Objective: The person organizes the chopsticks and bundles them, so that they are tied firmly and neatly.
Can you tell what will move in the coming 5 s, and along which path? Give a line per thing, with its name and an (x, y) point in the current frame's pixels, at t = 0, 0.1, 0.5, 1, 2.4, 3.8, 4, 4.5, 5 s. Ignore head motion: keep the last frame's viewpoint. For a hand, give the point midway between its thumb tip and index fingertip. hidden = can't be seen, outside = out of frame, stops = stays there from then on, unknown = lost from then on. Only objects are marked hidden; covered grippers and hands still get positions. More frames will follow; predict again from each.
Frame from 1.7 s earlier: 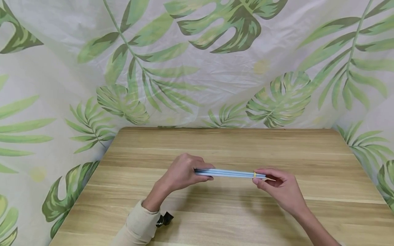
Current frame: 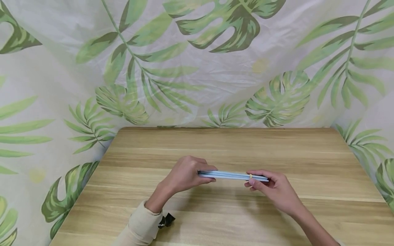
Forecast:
yellow rubber band: (251, 177) (250, 177) (252, 179) (250, 178) (247, 174) (241, 175) stops
right hand: (240, 177) (241, 177) (239, 178) (236, 177) (237, 173) (230, 174) stops

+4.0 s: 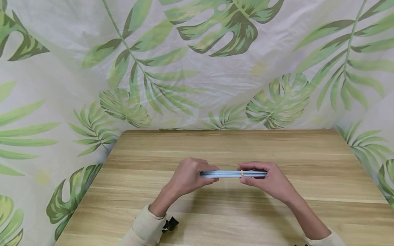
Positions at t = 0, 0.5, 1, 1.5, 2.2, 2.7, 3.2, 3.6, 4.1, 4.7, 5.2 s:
yellow rubber band: (242, 174) (242, 175) (240, 176) (239, 176) (239, 179) (239, 177) (239, 181) (239, 178) (237, 179) stops
right hand: (232, 174) (233, 175) (232, 177) (233, 178) (229, 180) (231, 179) (227, 181) (233, 180) (230, 180) stops

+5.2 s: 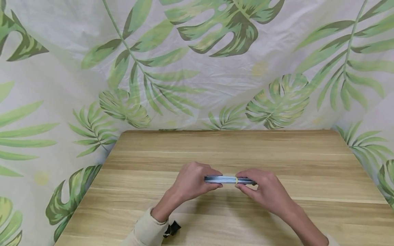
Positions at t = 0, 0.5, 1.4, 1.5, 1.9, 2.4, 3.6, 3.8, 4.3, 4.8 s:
right hand: (229, 182) (226, 183) (227, 182) (227, 182) (226, 182) (227, 183) (226, 183) (231, 182) (242, 182) (247, 181)

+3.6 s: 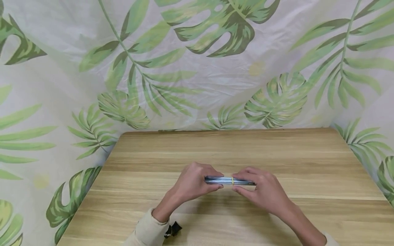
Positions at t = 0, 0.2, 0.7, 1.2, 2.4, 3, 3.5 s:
left hand: (216, 181) (215, 180) (213, 180) (214, 180) (206, 177) stops
right hand: (225, 182) (230, 182) (241, 181) (246, 180) (247, 179) (245, 178) (243, 178)

